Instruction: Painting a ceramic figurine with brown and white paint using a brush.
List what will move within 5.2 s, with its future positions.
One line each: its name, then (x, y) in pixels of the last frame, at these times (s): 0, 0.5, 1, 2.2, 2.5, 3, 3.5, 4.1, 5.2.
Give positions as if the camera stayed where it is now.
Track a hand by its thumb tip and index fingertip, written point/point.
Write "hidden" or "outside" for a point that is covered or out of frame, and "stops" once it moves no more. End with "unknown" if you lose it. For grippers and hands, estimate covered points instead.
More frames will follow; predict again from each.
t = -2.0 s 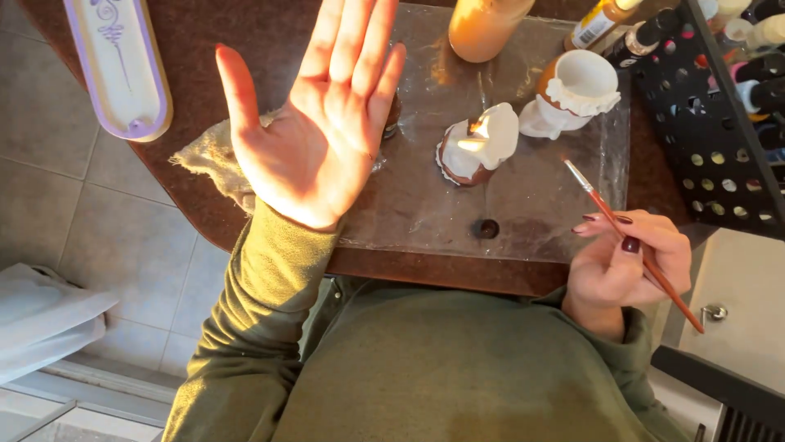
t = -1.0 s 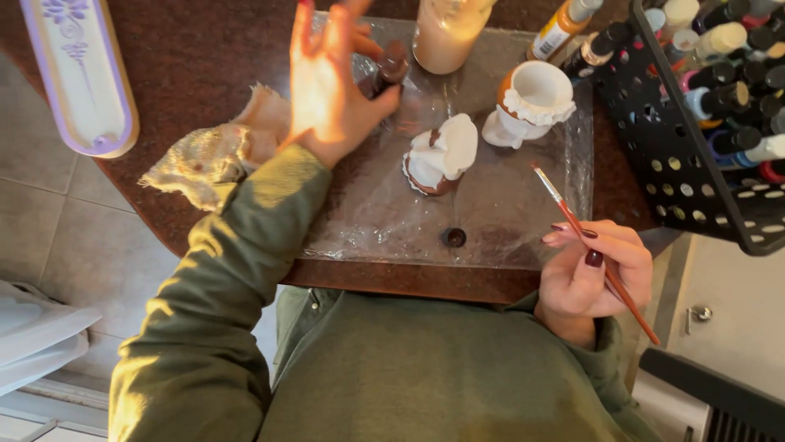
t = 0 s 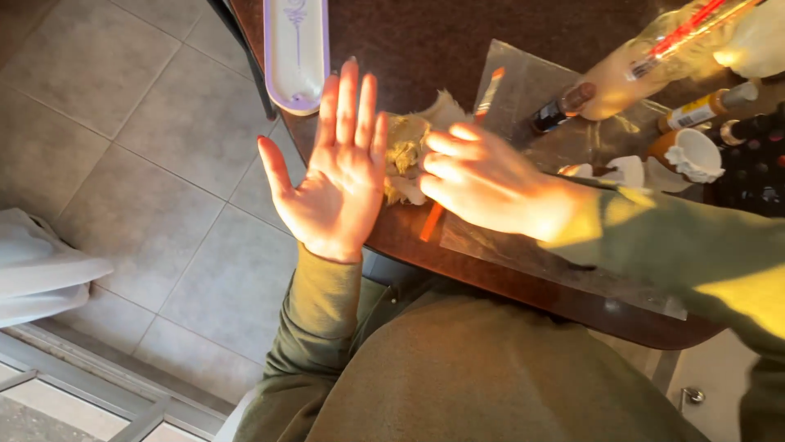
red-handled paintbrush: (464, 150) (469, 176) (469, 186) outside outside (769, 370) (761, 362) (740, 363) (717, 333)
white and dark brown ceramic figurine: (604, 174) (604, 174) (604, 174) (604, 174) (604, 174) (604, 174) (614, 214) (602, 222) (585, 221)
paint-stained beige rag: (411, 150) (416, 216) (421, 219) (463, 148) (504, 142) (530, 147) stops
left hand: (254, 134)/(332, 69) (261, 149)/(359, 61) (254, 156)/(359, 67) (427, 179)/(438, 154) (461, 170)/(490, 136) (611, 259)/(694, 194) (629, 241)/(697, 172) (627, 245)/(644, 150) (618, 241)/(617, 149)
right hand: (442, 197)/(445, 191) (410, 220)/(434, 200) (416, 217)/(438, 201) outside outside outside/(749, 365) outside/(744, 358) (718, 344)/(722, 334) (684, 306)/(687, 295)

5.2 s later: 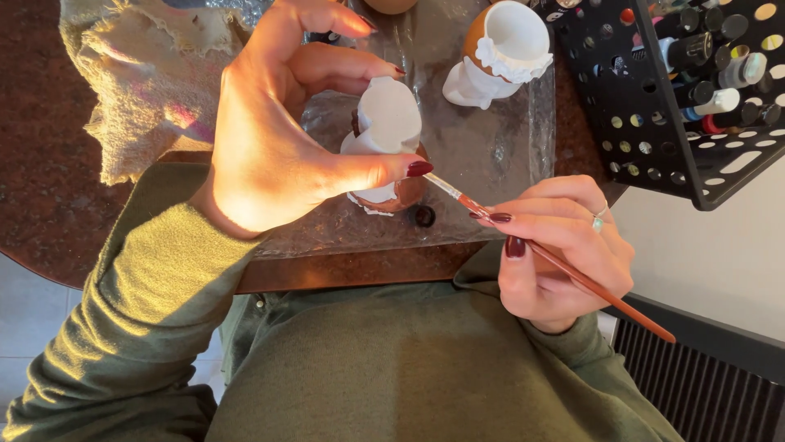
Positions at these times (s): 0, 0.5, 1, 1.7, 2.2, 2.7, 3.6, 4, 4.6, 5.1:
red-handled paintbrush: (545, 253) (546, 254) (541, 251) (531, 245) (519, 230) (512, 231) (574, 188) (524, 204) (520, 207) (519, 208)
left hand: (409, 170)/(361, 31) (420, 167)/(361, 46) (431, 163)/(359, 57) (417, 151)/(354, 55) (418, 150)/(354, 63) (417, 150)/(353, 66) (416, 149)/(350, 67) (413, 151)/(340, 71) (415, 149)/(344, 75) (417, 148)/(346, 74)
right hand: (509, 226)/(507, 214) (508, 225)/(505, 214) (498, 220)/(494, 208) (499, 220)/(492, 207) (486, 205)/(480, 197) (483, 211)/(477, 198) (517, 188)/(506, 185) (480, 193)/(468, 189) stops

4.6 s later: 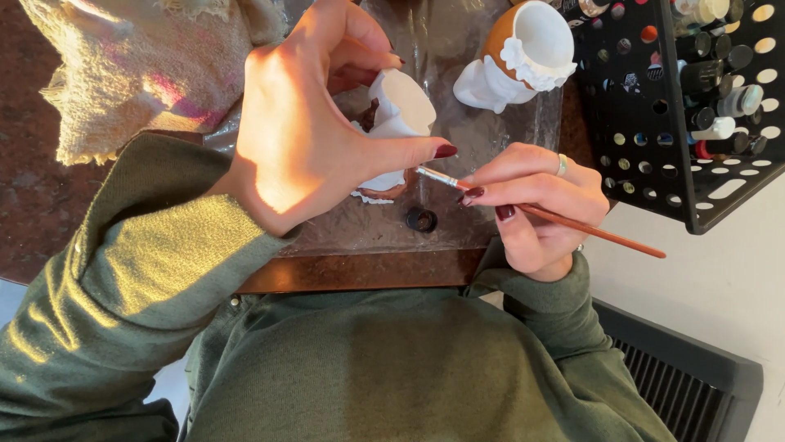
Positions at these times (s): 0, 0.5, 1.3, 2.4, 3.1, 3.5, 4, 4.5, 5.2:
red-handled paintbrush: (538, 212) (538, 213) (532, 222) (527, 225) (528, 236) (548, 250) (494, 262) (491, 251) (506, 243)
left hand: (439, 143)/(376, 53) (442, 142)/(380, 52) (439, 139)/(381, 57) (431, 141)/(377, 59) (430, 137)/(378, 61) (428, 139)/(390, 59) (425, 141)/(388, 61) (420, 139)/(385, 60) (420, 134)/(390, 58)
right hand: (498, 195)/(485, 189) (496, 197)/(485, 191) (491, 209)/(481, 200) (487, 214)/(475, 204) (492, 222)/(478, 214) (512, 221)/(512, 215) (471, 228)/(457, 212) (465, 226)/(453, 212) (476, 221)/(462, 209)

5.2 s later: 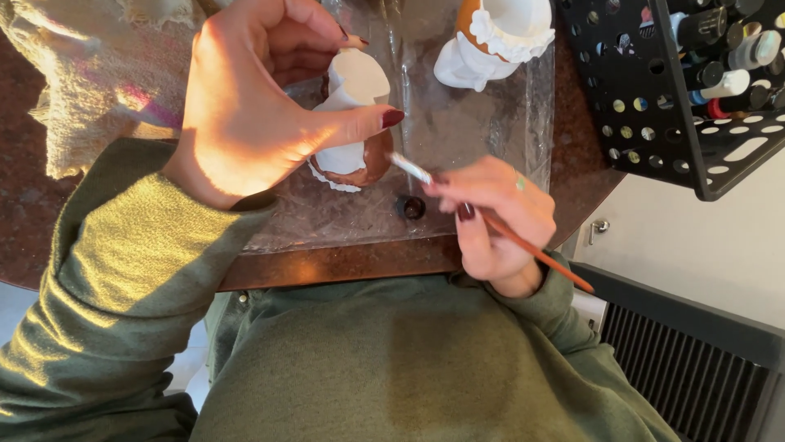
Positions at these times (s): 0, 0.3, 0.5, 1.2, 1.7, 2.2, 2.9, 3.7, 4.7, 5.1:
red-handled paintbrush: (491, 221) (501, 226) (491, 220) (536, 259) (530, 287) (494, 282) (530, 265) (515, 244) (482, 272) (478, 266)
white and dark brown ceramic figurine: (355, 119) (355, 120) (354, 119) (377, 143) (387, 152) (384, 148) (377, 140) (364, 139) stops
left hand: (383, 118)/(345, 45) (385, 119)/(344, 45) (386, 120)/(345, 48) (371, 181)/(354, 22) (376, 212)/(375, 49) (377, 209)/(369, 34) (376, 157)/outside (363, 155)/(325, 44) (336, 120)/(311, 46) (335, 110)/(307, 58)
right hand: (459, 202)/(443, 190) (466, 201)/(447, 186) (466, 196)/(448, 183) (516, 233)/(504, 220) (491, 258)/(480, 239) (471, 262)/(463, 243) (508, 247)/(501, 232) (452, 221)/(454, 217) (474, 250)/(471, 243) (466, 247)/(463, 241)

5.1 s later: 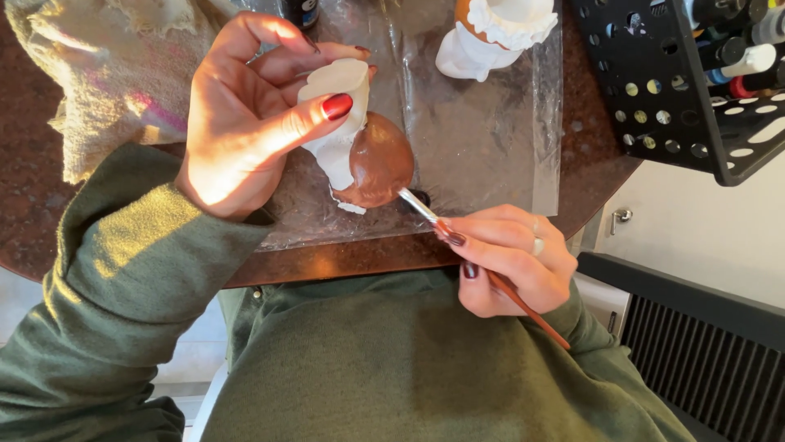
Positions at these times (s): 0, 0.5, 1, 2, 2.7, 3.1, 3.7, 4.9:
red-handled paintbrush: (482, 265) (482, 269) (485, 263) (482, 264) (461, 275) (486, 272) (457, 267) (458, 257)
left hand: (330, 110)/(300, 59) (329, 113)/(295, 61) (333, 115)/(297, 66) (349, 112)/(295, 71) (342, 104)/(290, 59) (338, 102)/(289, 60) stops
right hand: (471, 246)/(466, 240) (470, 248)/(463, 240) (471, 246)/(464, 235) (466, 242)/(460, 233) (443, 242)/(426, 232) (472, 248)/(458, 236) (443, 241)/(439, 238) (445, 237)/(443, 232)

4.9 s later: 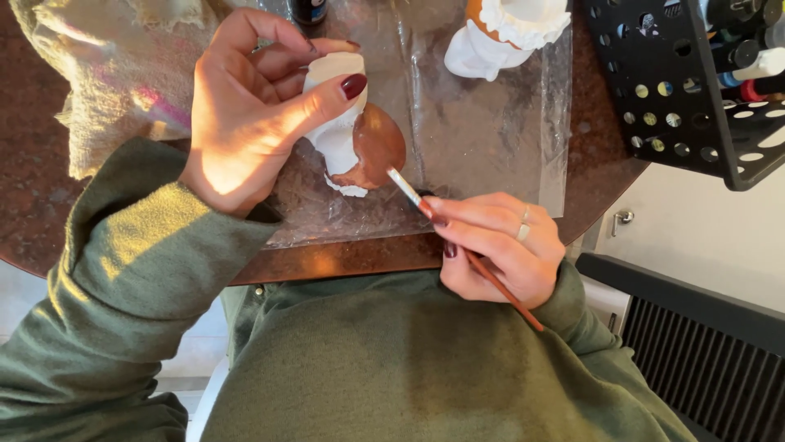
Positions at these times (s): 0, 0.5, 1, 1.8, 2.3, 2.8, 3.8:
red-handled paintbrush: (465, 248) (521, 219) (486, 218) (503, 215) (509, 207) (491, 236) (494, 223)
right hand: (453, 228)/(451, 223) (497, 213)/(490, 208) (462, 208)/(457, 202) (480, 202)/(473, 193) (483, 194)/(479, 182) (464, 207)/(462, 198) (494, 216)/(481, 197)

